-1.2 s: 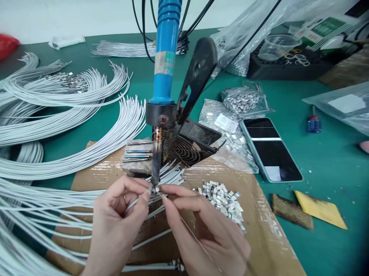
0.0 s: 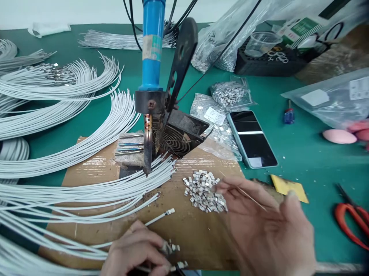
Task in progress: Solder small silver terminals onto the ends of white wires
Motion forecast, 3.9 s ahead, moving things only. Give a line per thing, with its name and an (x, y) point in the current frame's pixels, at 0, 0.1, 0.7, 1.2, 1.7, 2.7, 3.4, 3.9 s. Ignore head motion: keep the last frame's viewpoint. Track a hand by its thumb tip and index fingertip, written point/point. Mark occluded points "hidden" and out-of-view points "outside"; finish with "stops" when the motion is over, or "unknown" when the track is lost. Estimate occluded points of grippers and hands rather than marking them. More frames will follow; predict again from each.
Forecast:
white wire with silver terminal: (148, 239) (154, 249) (154, 249) (154, 249) hidden hidden hidden hidden
white wire: (130, 204) (130, 204) (125, 221) (129, 232) (127, 233) (124, 234) (128, 230) (129, 235)
small silver terminal: hidden hidden hidden (202, 207) (171, 213) (153, 229) (157, 228) (156, 233)
thin solder wire: (245, 193) (275, 212) (259, 259) (242, 261) (213, 240) (196, 240) stops
right hand: (283, 187)/(230, 184) (315, 200)/(250, 194) (212, 214)/(209, 215) (207, 210)/(203, 211) (173, 213)/(171, 214) (148, 224)/(150, 231) (150, 223)/(152, 227) (143, 237)/(155, 240)

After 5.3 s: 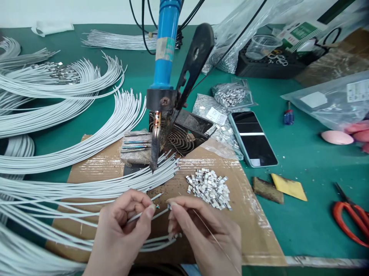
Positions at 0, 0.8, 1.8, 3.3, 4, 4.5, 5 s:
white wire: (134, 218) (135, 219) (137, 225) (137, 220) (136, 223) (137, 223) (138, 220)
small silver terminal: (170, 205) (159, 217) (157, 219) (163, 215) (161, 212) (161, 215) (161, 211)
thin solder wire: (211, 233) (199, 227) (193, 244) (202, 229) (209, 233) (213, 239) (210, 237)
left hand: (160, 207)/(153, 211) (158, 204)/(154, 214) (154, 206)/(151, 215) (161, 210)/(151, 218) (159, 214)/(152, 220) (160, 216)/(156, 225) (161, 214)/(157, 220)
right hand: (170, 202)/(166, 206) (160, 210)/(153, 202) (155, 211)/(153, 214) (163, 208)/(158, 207) (164, 205)/(163, 210) (163, 209)/(160, 203) (163, 206)/(159, 203)

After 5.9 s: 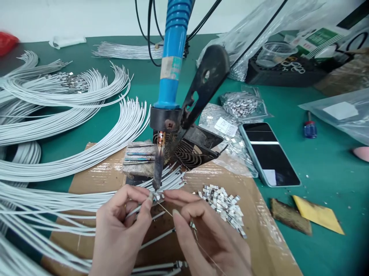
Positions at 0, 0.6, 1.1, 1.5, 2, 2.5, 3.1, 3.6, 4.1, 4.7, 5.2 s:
white wire: (134, 211) (133, 209) (133, 209) (133, 206) stops
thin solder wire: (193, 239) (188, 230) (189, 230) (188, 231) (192, 232) stops
left hand: (155, 201)/(150, 208) (152, 198)/(149, 204) (154, 198)/(150, 203) (154, 194)/(149, 200) (151, 188)/(148, 196) (149, 189)/(147, 198) (150, 188)/(147, 197) (151, 189)/(147, 197) (155, 193)/(149, 199) stops
right hand: (179, 209)/(178, 229) (173, 205)/(174, 224) (173, 205)/(173, 224) (170, 202)/(171, 222) (173, 201)/(173, 219) (172, 202)/(172, 220) (172, 201)/(172, 220) (171, 200)/(171, 219) (171, 201)/(170, 220) (170, 200)/(170, 218) (170, 199)/(169, 217)

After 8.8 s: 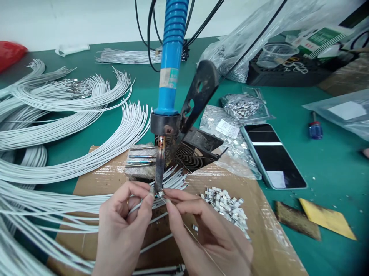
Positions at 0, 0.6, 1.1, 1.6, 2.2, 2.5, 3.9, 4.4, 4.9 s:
white wire: (135, 208) (135, 207) (136, 207) (135, 206) (135, 206) (135, 206) (135, 207) (140, 233) (144, 267)
small silver terminal: (161, 195) (161, 194) (161, 194) (161, 194) (161, 195) (161, 195) (161, 195) (169, 219) (168, 267)
thin solder wire: (193, 235) (193, 235) (193, 235) (192, 235) (192, 235) (192, 235) (193, 238) (326, 252) hidden
left hand: (154, 192)/(153, 203) (155, 193)/(153, 203) (155, 193)/(155, 202) (150, 192)/(152, 202) (152, 193)/(153, 202) (154, 192)/(152, 201) (153, 194)/(154, 205) (168, 221)/(155, 228) (152, 232)/(148, 235)
right hand: (171, 201)/(170, 219) (171, 201)/(170, 219) (171, 200)/(170, 219) (171, 201)/(169, 218) (169, 201)/(168, 217) (170, 200)/(168, 216) (171, 200)/(166, 211) outside/(283, 228) (339, 217)/(351, 229)

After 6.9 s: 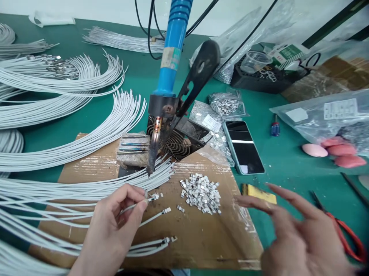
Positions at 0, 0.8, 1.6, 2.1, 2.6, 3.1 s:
white wire: (131, 207) (126, 196) (125, 194) stops
small silver terminal: (156, 197) (150, 183) (151, 178) stops
left hand: (145, 197)/(145, 212) (141, 185)/(141, 198) (138, 181)/(138, 191) (140, 181)/(140, 191) (144, 181)/(141, 189) (145, 183)/(141, 188)

